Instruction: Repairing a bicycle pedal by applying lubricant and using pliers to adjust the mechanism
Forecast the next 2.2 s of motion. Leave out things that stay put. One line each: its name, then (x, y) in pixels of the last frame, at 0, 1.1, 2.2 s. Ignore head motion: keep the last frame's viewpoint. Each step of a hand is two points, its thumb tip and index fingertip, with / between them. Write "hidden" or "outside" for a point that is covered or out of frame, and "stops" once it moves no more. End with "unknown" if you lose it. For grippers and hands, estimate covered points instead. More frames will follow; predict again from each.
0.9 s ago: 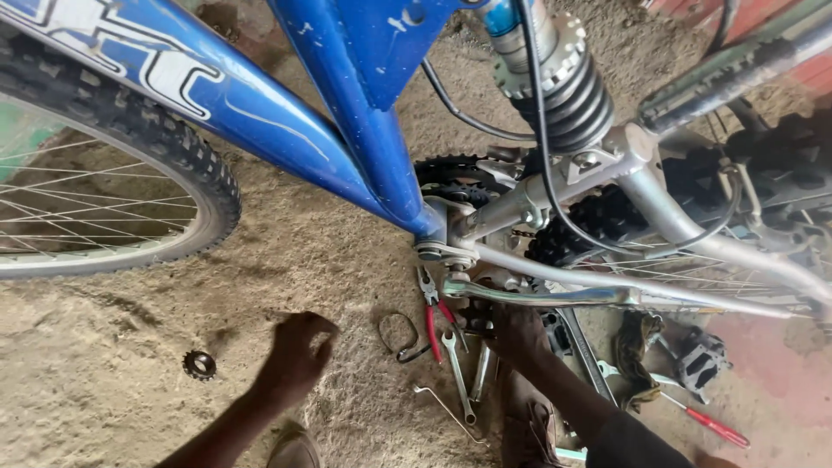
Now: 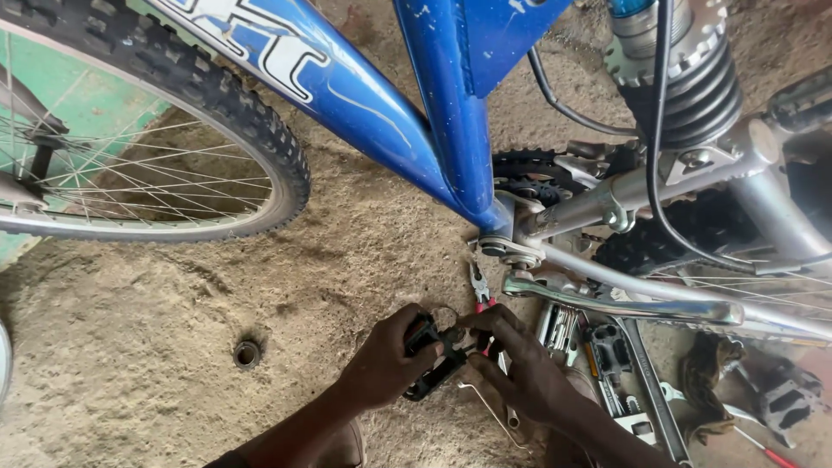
black bicycle pedal with orange reflector: (432, 356) (425, 372) (424, 348)
left hand: (441, 345)/(430, 337) (430, 338)/(437, 351) (435, 361)/(441, 330)
right hand: (469, 355)/(461, 323) (485, 351)/(467, 324) (489, 342)/(465, 326)

